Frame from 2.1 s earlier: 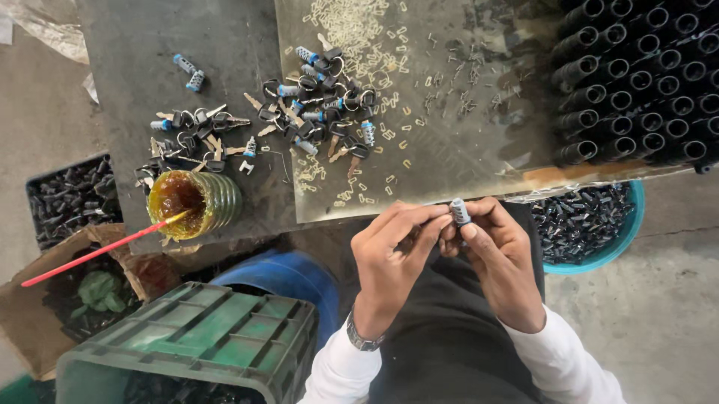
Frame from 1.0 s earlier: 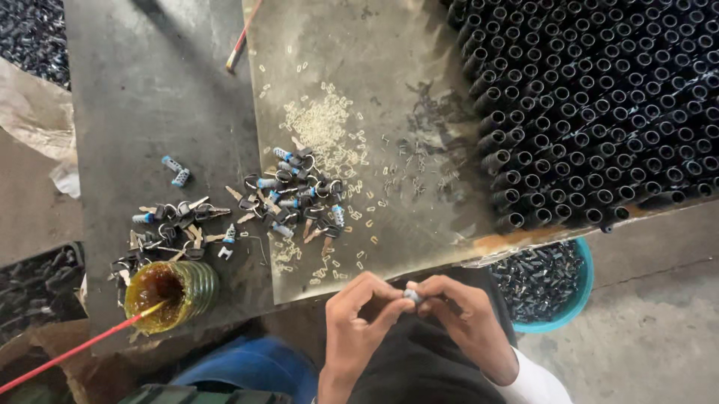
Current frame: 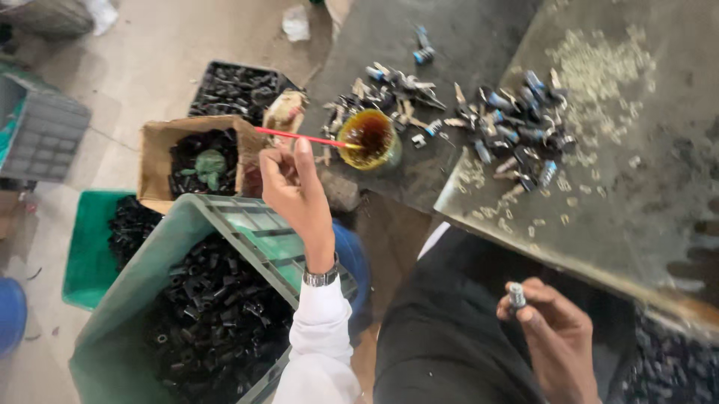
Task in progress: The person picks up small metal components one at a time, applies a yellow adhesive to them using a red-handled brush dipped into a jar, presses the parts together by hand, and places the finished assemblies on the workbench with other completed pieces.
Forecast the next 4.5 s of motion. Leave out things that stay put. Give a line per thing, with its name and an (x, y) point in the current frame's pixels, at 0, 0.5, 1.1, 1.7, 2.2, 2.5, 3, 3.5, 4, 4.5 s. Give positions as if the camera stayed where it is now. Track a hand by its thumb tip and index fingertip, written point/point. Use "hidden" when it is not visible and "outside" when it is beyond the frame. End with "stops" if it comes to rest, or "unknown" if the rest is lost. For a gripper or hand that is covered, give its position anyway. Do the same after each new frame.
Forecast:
red-handled brush: (309, 138) (306, 145) (317, 165) (496, 248) (484, 237) (332, 185) (313, 156) stops
grey and blue lock cylinder: (516, 296) (519, 288) (527, 281) (560, 294) (554, 287) (572, 294) (684, 378) hidden hidden hidden
grey and blue lock cylinder: (547, 173) (547, 173) (547, 173) (547, 173) (547, 173) (547, 173) (547, 173) (578, 184) (586, 306) (572, 317)
left hand: (307, 141)/(299, 152) (289, 140)/(297, 134) (276, 167)/(300, 166) (458, 229)/(468, 236) (444, 216)/(455, 222) (299, 190)/(315, 185) (505, 216)/(499, 197) (594, 189)/(568, 181) (608, 313)/(602, 294) (610, 252)/(621, 213)
right hand: (523, 312)/(520, 292) (527, 306)/(524, 287) (533, 294)/(525, 276) (566, 311)/(566, 301) (562, 304)/(560, 295) (573, 308)/(561, 294) (682, 381)/(679, 369) outside (581, 320)/(597, 282) (578, 329)/(559, 315)

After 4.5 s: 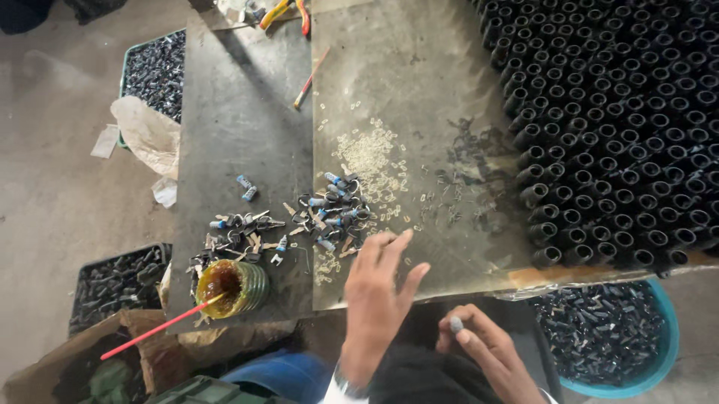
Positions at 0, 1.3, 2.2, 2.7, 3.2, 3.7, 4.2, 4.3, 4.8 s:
grey and blue lock cylinder: (456, 325) (462, 320) (467, 314) (455, 321) (444, 331) (441, 333) (436, 347) (431, 349) (429, 345)
left hand: (422, 271)/(411, 241) (407, 252)/(418, 224) (420, 306)/(410, 274) (426, 323)/(423, 313) (434, 327)/(432, 317) (431, 332)/(428, 321) (414, 350)/(412, 338) (407, 349)/(406, 341) (304, 330)/(302, 324)
right hand: (462, 334)/(448, 330) (468, 327)/(452, 324) (471, 321)/(457, 319) (463, 328)/(451, 334) (452, 340)/(449, 346) (446, 347)/(448, 350) (448, 362)/(446, 349) (440, 359)/(437, 348) (434, 353)/(423, 356)

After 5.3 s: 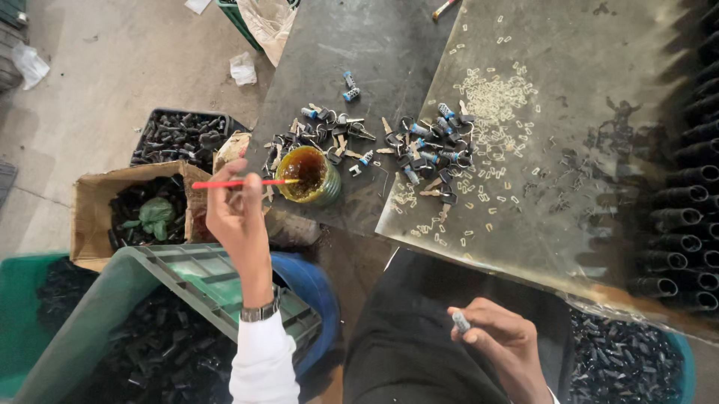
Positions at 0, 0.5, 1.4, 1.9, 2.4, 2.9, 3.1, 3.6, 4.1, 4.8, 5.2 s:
red-handled brush: (247, 183) (320, 223) (421, 269) (284, 236) (228, 189) stops
grey and blue lock cylinder: (461, 322) (479, 306) (503, 312) (526, 314) hidden hidden hidden hidden hidden hidden hidden
lock cylinder with keys on rings: hidden hidden hidden hidden hidden hidden hidden hidden hidden (450, 172) (483, 207)
black-headed keys on a ring: (445, 196) (445, 196) (445, 196) (445, 196) (445, 196) (442, 211) (382, 175) (347, 112) stops
left hand: (250, 179)/(242, 167) (288, 222)/(294, 215) (403, 251)/(410, 253) (260, 242)/(272, 238) (328, 227)/(321, 221) (447, 209)/(452, 202) (407, 171)/(409, 166) (397, 165)/(399, 146) (408, 161)/(410, 146) (429, 163)/(428, 152) (464, 197)/(467, 187)
right hand: (465, 336)/(454, 317) (488, 321)/(485, 314) (510, 325)/(515, 319) (540, 331)/(537, 326) (612, 368)/(619, 364) (564, 364)/(564, 359) (537, 343)/(538, 337) (550, 349)/(548, 341) (541, 342)/(538, 332) (532, 335)/(529, 327) (528, 290)/(551, 270)

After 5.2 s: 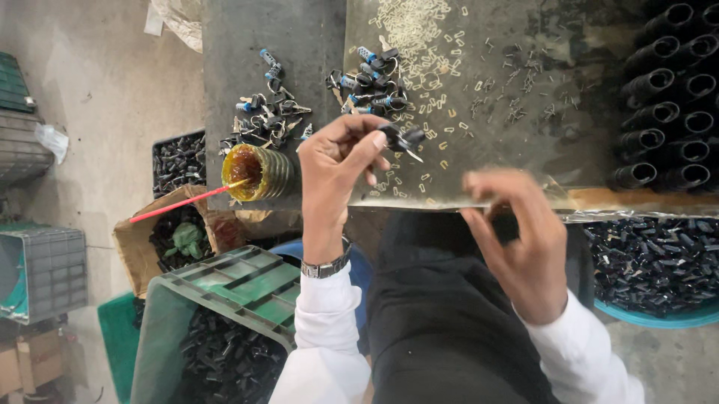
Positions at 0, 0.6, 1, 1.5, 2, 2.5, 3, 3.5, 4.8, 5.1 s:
lock cylinder with keys on rings: (402, 139) (433, 162) (441, 158) (452, 160) (455, 161) (464, 168) (483, 184) (477, 195) (467, 217) (471, 205)
left hand: (378, 137)/(381, 125) (384, 152)/(390, 141) (394, 160)/(390, 138) (410, 182)/(414, 166) (391, 180)/(404, 172) (414, 200)/(422, 181) (422, 214)/(414, 194) (422, 210)/(413, 191) (428, 225)/(423, 215) (427, 217)/(424, 204)
right hand: (464, 210)/(474, 183) (438, 179)/(432, 148) (445, 171)/(440, 144) (452, 167)/(453, 145) (461, 165)/(459, 148) (465, 172)/(460, 166) (505, 173)/(487, 178) (455, 207)/(477, 182) (448, 234)/(447, 217) (453, 219)/(455, 208)

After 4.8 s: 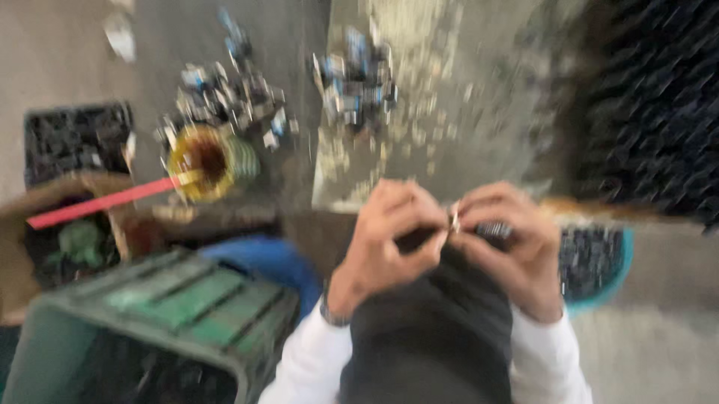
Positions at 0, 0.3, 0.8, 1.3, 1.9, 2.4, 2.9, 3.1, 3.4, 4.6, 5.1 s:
lock cylinder with keys on rings: (481, 228) (486, 215) (476, 217) (454, 214) (469, 221) (486, 233) (485, 274) (489, 285) (489, 285) (459, 211) (508, 261)
left hand: (438, 234)/(440, 225) (442, 226)/(447, 214) (431, 229)/(433, 220) (424, 219)/(420, 209) (443, 217)/(450, 202) (461, 254)/(454, 241) (466, 276)/(462, 284) (463, 306)/(460, 302) (474, 306)/(464, 299) (379, 180)/(376, 174) (444, 160)/(450, 147)
right hand: (456, 244)/(460, 226) (459, 228)/(462, 217) (452, 231)/(453, 221) (460, 234)/(438, 219) (471, 237)/(455, 231) (498, 257)/(475, 241) (501, 297)/(483, 278) (505, 306)/(485, 290) (507, 311)/(486, 293) (453, 225)/(450, 207) (522, 260)/(491, 265)

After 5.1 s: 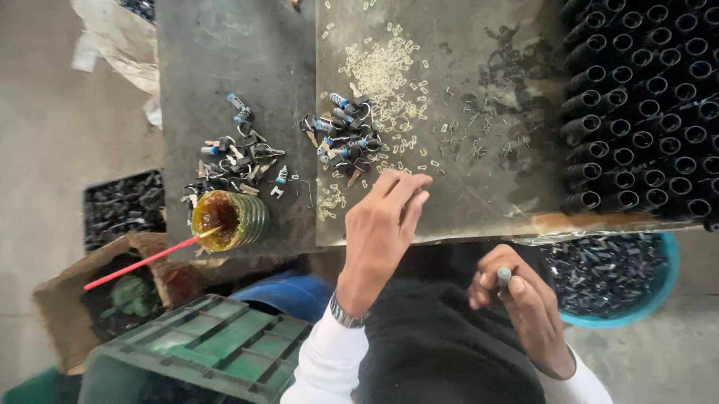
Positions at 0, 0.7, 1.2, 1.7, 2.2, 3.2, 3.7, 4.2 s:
lock cylinder with keys on rings: (503, 281) (526, 268) (553, 269) (575, 281) (599, 299) (527, 270) (540, 223) (484, 246)
left hand: (423, 193)/(426, 181) (452, 198)/(459, 180) (480, 205)/(468, 179) (486, 245)/(481, 234) (492, 252)/(483, 246) (476, 324)/(469, 322) (483, 236)/(473, 232) (434, 219)/(436, 218)
right hand: (516, 278)/(489, 286) (526, 276)/(510, 272) (539, 278)/(541, 278) (558, 294)/(561, 289) (574, 306)/(565, 310) (486, 281)/(481, 277) (493, 218)/(487, 215) (453, 225)/(459, 214)

